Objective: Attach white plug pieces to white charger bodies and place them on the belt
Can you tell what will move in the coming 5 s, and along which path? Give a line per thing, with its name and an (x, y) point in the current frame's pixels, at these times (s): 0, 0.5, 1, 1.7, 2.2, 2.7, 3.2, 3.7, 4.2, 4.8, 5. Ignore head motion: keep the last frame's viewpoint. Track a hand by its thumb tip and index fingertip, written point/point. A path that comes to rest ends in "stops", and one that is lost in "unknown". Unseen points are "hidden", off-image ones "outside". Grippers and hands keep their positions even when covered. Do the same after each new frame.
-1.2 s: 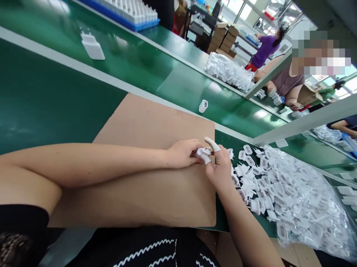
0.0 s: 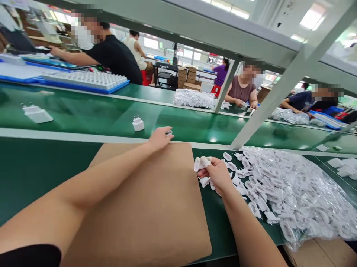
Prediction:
white charger body: (169, 133) (177, 170) (174, 172) (179, 172) (181, 158) (154, 140) (134, 127) stops
white plug piece: (198, 164) (201, 168) (195, 172) (193, 171) (184, 153) (156, 136) (131, 121) stops
white charger body: (251, 140) (251, 140) (251, 140) (251, 140) (251, 140) (251, 140) (201, 136) (183, 163) (182, 175) (181, 174) (185, 174)
white plug piece: hidden hidden hidden hidden (200, 181) (205, 171) (195, 171) (197, 165) (175, 173) (171, 173) (179, 169)
left hand: (172, 136)/(171, 130) (185, 180)/(184, 171) (183, 178)/(182, 174) (183, 178)/(178, 176) (180, 163)/(180, 157) unknown
right hand: (197, 157)/(197, 163) (190, 166)/(192, 158) (184, 169)/(181, 165) (189, 171)/(183, 172) (200, 164)/(199, 157) (209, 178)/(203, 169) (194, 177)/(191, 171) (192, 166)/(193, 161) (185, 173)/(179, 169) (182, 172)/(180, 166) (188, 164)/(191, 156)

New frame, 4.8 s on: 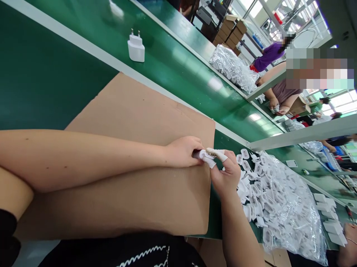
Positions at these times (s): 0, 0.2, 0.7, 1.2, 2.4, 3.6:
white charger body: (201, 154) (205, 156) (200, 155) (201, 155) (191, 91) (90, 16)
white plug piece: (205, 155) (220, 157) (207, 155) (206, 155) (190, 84) (81, 0)
clear plastic bag of plug pieces: (290, 208) (290, 208) (290, 208) (290, 208) (290, 208) (298, 213)
left hand: (205, 162)/(203, 160) (205, 163)/(204, 159) (204, 162)/(204, 159) (204, 162)/(201, 160) (219, 107)/(216, 78) (208, 141)/(208, 136)
right hand: (210, 156)/(210, 149) (222, 151)/(227, 144) (217, 159)/(212, 151) (214, 158)/(207, 152) (207, 155)/(205, 149) (298, 241)/(296, 233)

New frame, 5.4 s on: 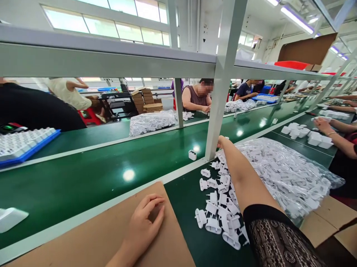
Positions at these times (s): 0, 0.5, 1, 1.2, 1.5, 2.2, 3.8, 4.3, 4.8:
white charger body: (192, 155) (192, 155) (192, 155) (192, 155) (192, 155) (153, 169) outside outside (84, 265)
white plug piece: hidden hidden hidden hidden (199, 199) hidden hidden hidden outside
white plug piece: hidden hidden hidden hidden hidden hidden hidden (195, 211) (188, 195)
clear plastic bag of plug pieces: (282, 171) (285, 172) (287, 168) (286, 178) stops
left hand: (163, 205)/(165, 203) (165, 207)/(166, 205) (163, 206)/(166, 205) (162, 206)/(165, 205) (161, 205)/(163, 204) (161, 166)/(158, 164) (166, 246)/(159, 236) (162, 240)/(159, 226) (144, 202)/(140, 194)
right hand: (210, 134)/(212, 135) (222, 136)/(227, 134) (222, 143)/(222, 137) (217, 160)/(213, 154) (202, 174)/(202, 171) (179, 194)/(181, 188) (161, 232)/(153, 229) (191, 208)/(186, 196) (191, 198)/(185, 193)

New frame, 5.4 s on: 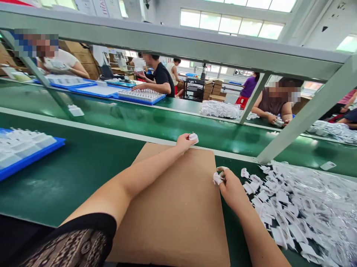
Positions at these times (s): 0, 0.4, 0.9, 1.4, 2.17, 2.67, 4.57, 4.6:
white charger body: (194, 139) (180, 133) (132, 126) stops
white plug piece: (193, 136) (181, 129) (123, 122) stops
white plug piece: (218, 178) (209, 182) (205, 182) (210, 174) (209, 172) (210, 172) (202, 179) (202, 179)
left hand: (198, 141)/(195, 137) (185, 137)/(180, 129) (202, 165)/(205, 162) (207, 171)/(210, 170) (205, 176)/(206, 176) (204, 175)/(205, 176) unknown
right hand: (222, 179)/(217, 172) (219, 185)/(211, 184) (209, 185)/(204, 178) (209, 179)/(211, 170) (208, 177)/(210, 166) (207, 175)/(209, 167) (203, 184)/(203, 176) (203, 183)/(203, 175)

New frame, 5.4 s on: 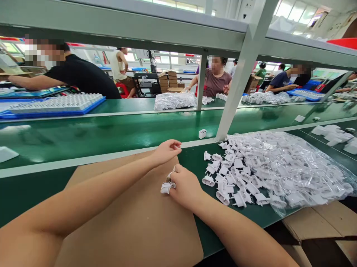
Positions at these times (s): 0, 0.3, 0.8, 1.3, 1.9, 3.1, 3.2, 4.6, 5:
white charger body: (202, 133) (202, 133) (180, 140) (155, 177) (151, 185) (137, 186) (134, 185) (92, 189) (137, 183)
white plug piece: (166, 188) (162, 188) (159, 188) (137, 177) (108, 190) (125, 187) (110, 182) hidden (137, 175)
left hand: (181, 149)/(180, 145) (201, 137)/(193, 130) (178, 135)/(182, 142) (157, 184)/(158, 175) (159, 188)/(161, 185) (157, 186)/(161, 177) (151, 180)/(158, 172) (143, 167)/(158, 175) (153, 178)/(157, 174)
right hand: (170, 187)/(168, 185) (173, 185)/(167, 188) (170, 184)/(171, 187) (164, 169)/(170, 163) (163, 179)/(151, 175) (167, 177)/(159, 175) unknown

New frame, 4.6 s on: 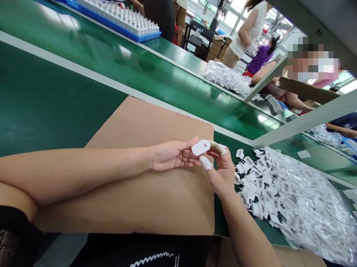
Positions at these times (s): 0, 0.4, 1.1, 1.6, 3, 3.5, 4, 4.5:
white charger body: (201, 147) (228, 162) (205, 118) (189, 86) (189, 86) (189, 86) (189, 86) hidden
white plug piece: hidden (204, 145) (183, 105) (169, 78) (169, 78) (169, 78) hidden hidden
white plug piece: hidden (244, 157) (223, 153) (198, 163) (198, 162) (203, 163) (196, 164) (194, 165)
left hand: (201, 137)/(207, 152) (204, 152)/(201, 148) unknown
right hand: (202, 157)/(208, 143) (245, 157)/(246, 148) (223, 161)/(224, 147) (196, 169)/(198, 164) (202, 168)/(200, 164) (210, 170)/(206, 168) (198, 168)/(199, 165) (196, 166)/(194, 160)

